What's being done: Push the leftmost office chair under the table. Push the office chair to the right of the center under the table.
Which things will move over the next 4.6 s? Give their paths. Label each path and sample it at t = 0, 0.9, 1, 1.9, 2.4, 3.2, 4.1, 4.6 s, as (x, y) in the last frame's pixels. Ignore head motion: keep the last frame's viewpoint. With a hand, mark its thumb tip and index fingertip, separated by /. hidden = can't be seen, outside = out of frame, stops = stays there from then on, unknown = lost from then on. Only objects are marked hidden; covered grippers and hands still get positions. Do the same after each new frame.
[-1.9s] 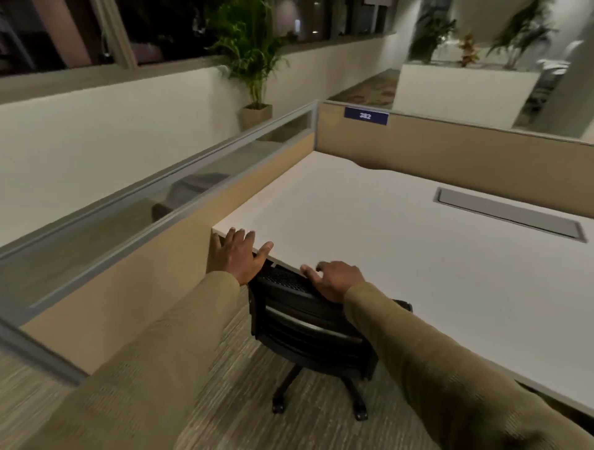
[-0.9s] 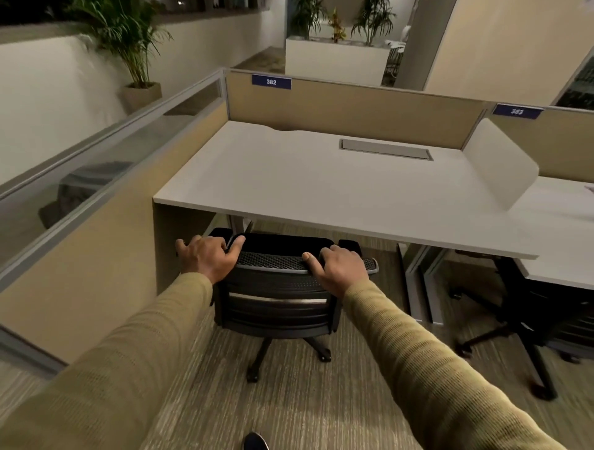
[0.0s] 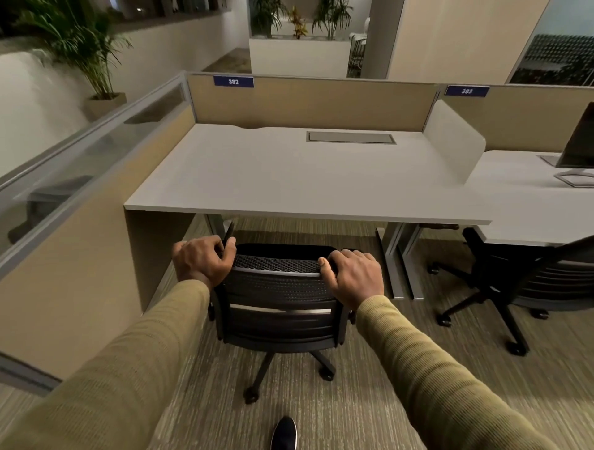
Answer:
black mesh-back office chair: (281, 311) (311, 240) (311, 232) (316, 223) (289, 257) stops
left hand: (232, 237)/(219, 259) (284, 187)/(270, 206) (287, 183)/(272, 202) (294, 180)/(281, 197) (425, 236)/(402, 207) outside outside outside
right hand: (323, 256)/(335, 267) (353, 198)/(363, 208) (354, 193)/(364, 204) (360, 196)/(367, 192) (447, 248)/(457, 224) outside outside outside

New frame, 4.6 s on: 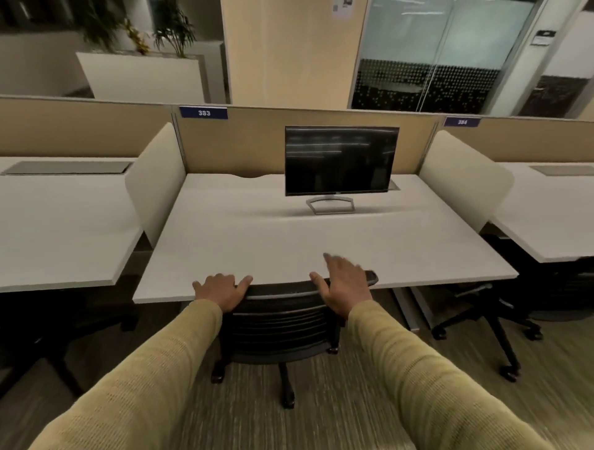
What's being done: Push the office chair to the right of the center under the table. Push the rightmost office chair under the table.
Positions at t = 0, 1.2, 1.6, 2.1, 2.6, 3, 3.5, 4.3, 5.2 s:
black mesh-back office chair: (280, 327) (305, 378) (324, 377) (331, 346) (336, 328) (334, 327) (333, 316) stops
black mesh-back office chair: (552, 288) (552, 288) (552, 288) (552, 288) (552, 288) (552, 288) (552, 288) (552, 288) (593, 287)
left hand: (250, 277)/(231, 285) (295, 356)/(279, 379) (337, 355)/(313, 377) (338, 299)/(319, 320) (340, 268)/(324, 285) (346, 266)/(329, 284) (450, 304)/(422, 275) outside outside
right hand: (313, 274)/(325, 256) (410, 353)/(421, 359) (440, 346)/(450, 353) (425, 296)/(437, 305) (418, 263)/(424, 271) (427, 263)/(429, 272) (492, 314)/(485, 284) outside outside

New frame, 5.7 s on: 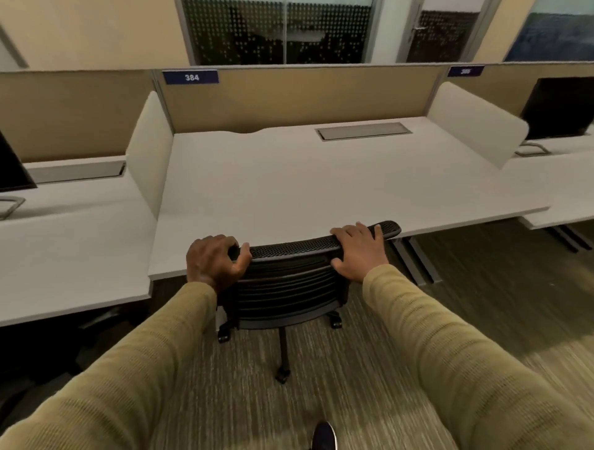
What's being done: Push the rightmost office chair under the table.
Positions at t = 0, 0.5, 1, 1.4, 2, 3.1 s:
black mesh-back office chair: (286, 288) (314, 281) (347, 310) (426, 353) (487, 367) (426, 260)
left hand: (246, 243)/(233, 257) (252, 243)/(236, 255) (287, 276)/(264, 290) (376, 307)/(352, 329) (446, 310)/(409, 323) (402, 224)/(378, 236)
right hand: (333, 259)/(335, 230) (359, 253)/(356, 234) (387, 282)/(381, 257) (470, 303)/(458, 280) (524, 301)/(515, 286) (475, 231)/(466, 216)

